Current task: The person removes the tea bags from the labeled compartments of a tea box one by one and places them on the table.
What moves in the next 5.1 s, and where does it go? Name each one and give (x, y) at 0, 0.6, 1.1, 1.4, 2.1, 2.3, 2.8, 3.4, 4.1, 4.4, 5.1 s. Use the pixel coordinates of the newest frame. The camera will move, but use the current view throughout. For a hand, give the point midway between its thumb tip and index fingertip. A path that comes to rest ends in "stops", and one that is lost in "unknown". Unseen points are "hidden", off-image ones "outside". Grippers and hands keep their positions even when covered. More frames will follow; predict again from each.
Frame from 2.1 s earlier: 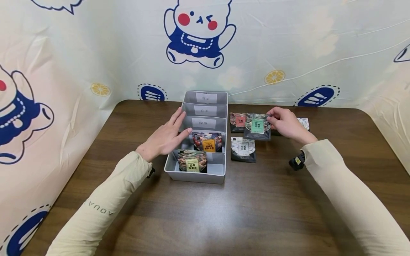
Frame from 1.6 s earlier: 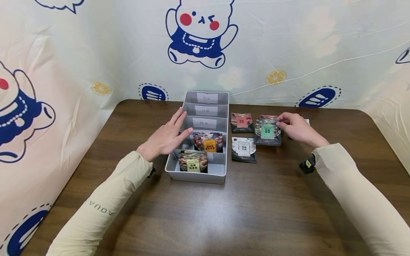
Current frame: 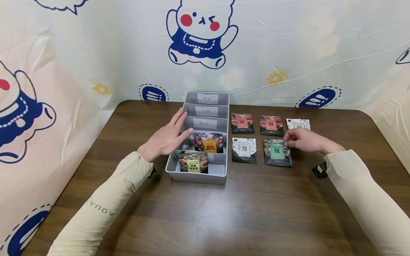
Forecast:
right hand: (280, 144) (278, 144) (276, 144) (279, 141) (253, 133) (238, 133) (218, 136) (217, 136) (215, 143) (213, 145) (212, 147)

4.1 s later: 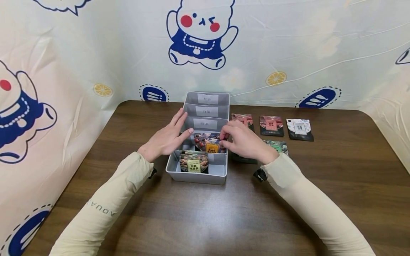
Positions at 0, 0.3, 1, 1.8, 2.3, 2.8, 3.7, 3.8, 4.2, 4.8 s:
orange-label tea bag: (211, 146) (210, 147) (210, 147) (210, 146) (210, 146) (210, 146) (213, 140) (214, 138) (216, 134) (225, 131)
right hand: (215, 143) (213, 146) (212, 147) (211, 146) (211, 146) (212, 142) (216, 135) (217, 133) (222, 128) (231, 124)

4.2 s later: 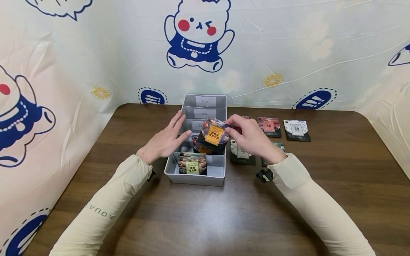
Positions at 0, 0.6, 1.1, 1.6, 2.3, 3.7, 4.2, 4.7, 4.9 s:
orange-label tea bag: (214, 135) (223, 133) (235, 136) (249, 138) (270, 142) (307, 154) (306, 157) stops
right hand: (220, 130) (229, 126) (239, 126) (252, 127) (270, 128) (306, 140) (305, 146) stops

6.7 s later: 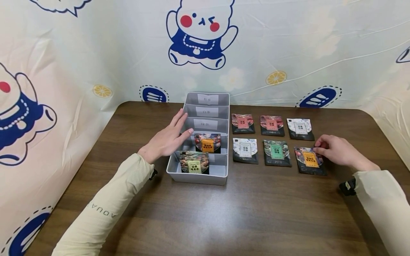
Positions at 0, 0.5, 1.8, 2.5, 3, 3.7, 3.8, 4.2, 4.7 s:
right hand: (310, 149) (309, 146) (256, 129) (222, 133) (212, 137) (211, 138) (211, 139) stops

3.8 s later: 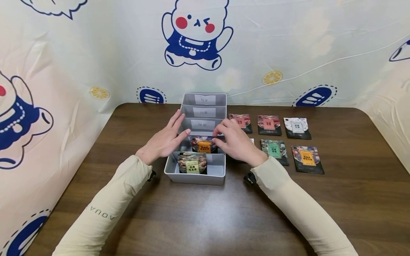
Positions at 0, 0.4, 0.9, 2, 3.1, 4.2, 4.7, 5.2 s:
orange-label tea bag: (204, 146) (204, 146) (204, 146) (207, 143) (214, 132) (234, 134) (240, 137) (246, 141)
right hand: (208, 140) (206, 143) (207, 143) (210, 137) (221, 124) (240, 124) (247, 126) (251, 130)

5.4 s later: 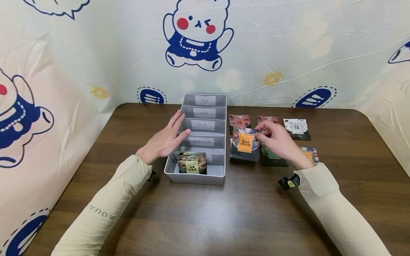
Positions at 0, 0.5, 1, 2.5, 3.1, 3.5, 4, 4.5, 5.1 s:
orange-label tea bag: (245, 144) (243, 152) (243, 161) (245, 181) stops
right hand: (250, 134) (247, 142) (247, 150) (250, 171) (250, 173) (250, 173) (250, 173) (250, 172) (245, 166)

